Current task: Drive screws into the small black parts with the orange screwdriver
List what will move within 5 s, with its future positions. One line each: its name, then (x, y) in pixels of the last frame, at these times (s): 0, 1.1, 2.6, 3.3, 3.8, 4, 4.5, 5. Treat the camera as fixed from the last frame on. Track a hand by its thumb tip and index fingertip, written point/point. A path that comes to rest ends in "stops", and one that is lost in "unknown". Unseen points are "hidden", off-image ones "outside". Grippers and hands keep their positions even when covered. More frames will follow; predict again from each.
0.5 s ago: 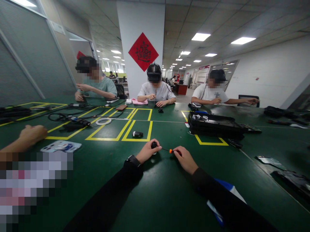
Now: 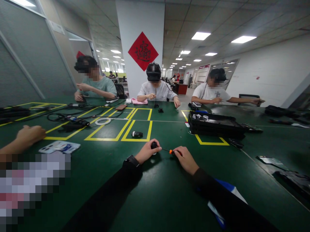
left hand: (162, 148)/(159, 147) (161, 148)/(159, 146) (161, 148)/(159, 145) (161, 148)/(159, 145) (162, 148)/(159, 146) (161, 148)/(159, 145) (158, 141)/(159, 145) (156, 139)/(159, 144)
right hand: (176, 151)/(173, 153) (175, 153)/(171, 153) (173, 155)/(171, 152) (173, 154)/(171, 152) (172, 156)/(170, 152) (175, 153)/(173, 152) (170, 159)/(169, 154) (172, 157)/(170, 151)

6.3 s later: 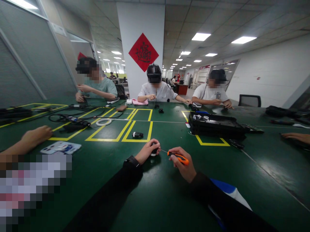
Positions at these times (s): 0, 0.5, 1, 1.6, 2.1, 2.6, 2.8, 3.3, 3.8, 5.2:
orange-handled screwdriver: (174, 155) (174, 149) (171, 153) stops
right hand: (173, 157)/(171, 153) (175, 150)/(176, 149) (175, 152)/(172, 154) (175, 153)/(173, 155) (174, 154)/(172, 155) (174, 155)/(172, 154) (174, 155)/(171, 155) (175, 155)/(172, 152) stops

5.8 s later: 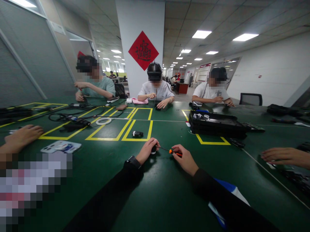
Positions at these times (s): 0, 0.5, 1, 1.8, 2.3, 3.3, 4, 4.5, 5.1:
left hand: (156, 140)/(159, 145) (160, 145)/(159, 144) (160, 145)/(159, 144) (160, 146)/(159, 145) (160, 145)/(159, 144) (159, 144)/(159, 144) (160, 145)/(159, 144) (160, 145)/(159, 144) (157, 140)/(159, 145)

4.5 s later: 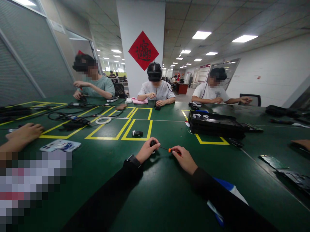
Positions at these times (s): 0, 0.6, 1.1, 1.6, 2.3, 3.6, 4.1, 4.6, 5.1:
small black part with silver band: (154, 146) (153, 148) (153, 146) (153, 146) (153, 146) (152, 145) (149, 144) (159, 150) (161, 153)
left hand: (160, 144)/(159, 144) (157, 139)/(159, 144) (160, 145)/(159, 144) (160, 145)/(159, 144) (159, 144)/(159, 144) (157, 142)/(156, 142) (153, 141)/(153, 140) (162, 148)/(162, 144) (165, 147)/(167, 145)
right hand: (175, 152)/(171, 150) (174, 153)/(171, 150) (174, 154)/(171, 149) (173, 154)/(171, 149) (174, 152)/(171, 151) (175, 151)/(171, 149) (171, 155)/(170, 152) (166, 155)/(164, 146) (162, 161)/(161, 141)

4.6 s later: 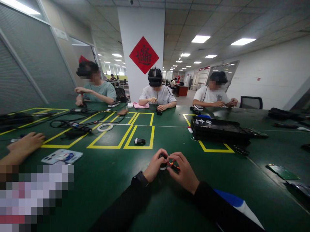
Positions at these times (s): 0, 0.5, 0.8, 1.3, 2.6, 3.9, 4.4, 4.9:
small black part with silver band: (163, 162) (166, 166) (170, 166) (171, 165) (179, 159) (230, 152) (238, 152) (237, 151)
left hand: (167, 160)/(167, 155) (170, 160)/(171, 157) (172, 161)/(172, 158) (168, 158)/(173, 160) (166, 161)/(163, 156) (163, 158)/(164, 155) (162, 156)/(159, 152) (168, 157)/(164, 152)
right hand: (171, 168)/(169, 159) (167, 175)/(166, 153) (172, 173)/(168, 156) (171, 175)/(169, 156) (175, 167)/(179, 149) (230, 155)/(232, 149) (238, 154)/(241, 150) (193, 161)/(191, 157)

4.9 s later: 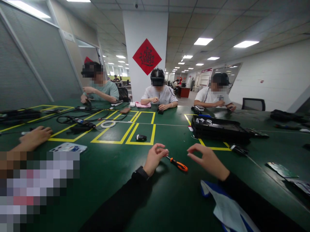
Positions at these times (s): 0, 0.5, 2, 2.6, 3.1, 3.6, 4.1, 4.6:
small black part with silver band: (141, 138) (141, 138) (141, 138) (141, 138) (141, 138) (141, 138) (143, 138) (149, 146)
left hand: (167, 151)/(164, 147) (167, 150)/(166, 150) (167, 159)/(167, 155) (168, 159)/(168, 155) (167, 159)/(167, 156) (161, 148)/(161, 148) (145, 142)/(143, 134) (150, 149)/(152, 143)
right hand: (191, 154)/(189, 151) (171, 153)/(170, 154) (244, 152)/(244, 150) (246, 152)/(245, 150) (243, 153)/(243, 152) (213, 145)/(210, 145) (176, 164)/(175, 161) (179, 163)/(178, 161)

